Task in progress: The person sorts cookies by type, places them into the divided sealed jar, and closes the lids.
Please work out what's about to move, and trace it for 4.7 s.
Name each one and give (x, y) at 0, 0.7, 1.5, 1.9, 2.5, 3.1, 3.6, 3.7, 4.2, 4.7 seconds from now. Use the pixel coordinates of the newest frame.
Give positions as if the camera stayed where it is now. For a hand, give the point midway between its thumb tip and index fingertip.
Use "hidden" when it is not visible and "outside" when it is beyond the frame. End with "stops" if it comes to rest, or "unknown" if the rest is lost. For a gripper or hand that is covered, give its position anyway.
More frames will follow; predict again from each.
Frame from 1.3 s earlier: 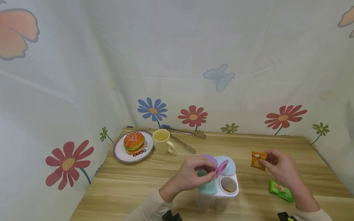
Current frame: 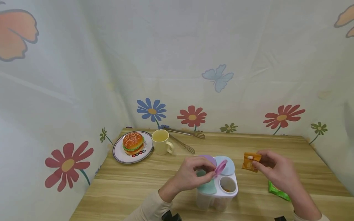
orange cookie packet: (251, 161) (243, 168) (235, 173) (230, 175) (229, 177) (227, 182) (227, 184) (226, 185) hidden hidden
right hand: (248, 158) (240, 164) (233, 169) (229, 172) (226, 174) (225, 179) (226, 184) (225, 185) (224, 189) (227, 182)

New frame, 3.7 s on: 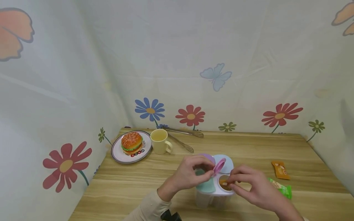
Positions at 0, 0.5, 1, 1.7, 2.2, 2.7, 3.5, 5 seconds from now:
right hand: (224, 184) (223, 188) (226, 181) (236, 169) (243, 162) (248, 159) (257, 155) (272, 161)

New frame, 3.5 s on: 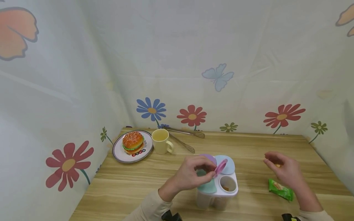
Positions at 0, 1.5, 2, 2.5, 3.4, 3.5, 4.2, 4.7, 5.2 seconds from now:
right hand: (259, 156) (273, 162) (275, 167) (274, 168) (278, 168) (278, 168) (277, 168) (277, 166) (274, 164)

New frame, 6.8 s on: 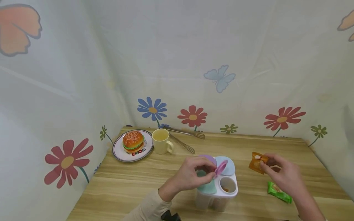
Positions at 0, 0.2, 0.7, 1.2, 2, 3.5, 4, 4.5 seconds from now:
orange cookie packet: (258, 163) (254, 164) (251, 163) (246, 164) (238, 168) (229, 175) (230, 178) (229, 180)
right hand: (255, 159) (252, 160) (248, 160) (244, 161) (236, 165) (226, 174) (227, 176) (226, 178)

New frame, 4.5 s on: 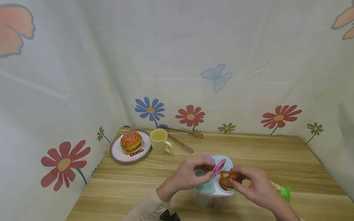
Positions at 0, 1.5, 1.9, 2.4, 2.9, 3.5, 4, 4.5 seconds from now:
left hand: (210, 169) (212, 170) (214, 172) (216, 176) (217, 177) (218, 180) (219, 184) (222, 187)
right hand: (224, 177) (226, 183) (227, 183) (225, 184) (220, 187) (217, 185) stops

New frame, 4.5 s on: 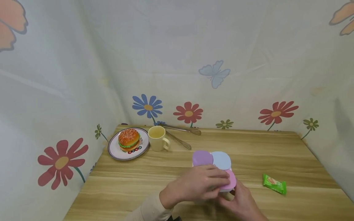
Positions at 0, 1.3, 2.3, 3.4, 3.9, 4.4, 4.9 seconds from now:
left hand: (219, 183) (212, 175) (190, 158) (196, 165) (195, 164) (195, 167) (194, 172)

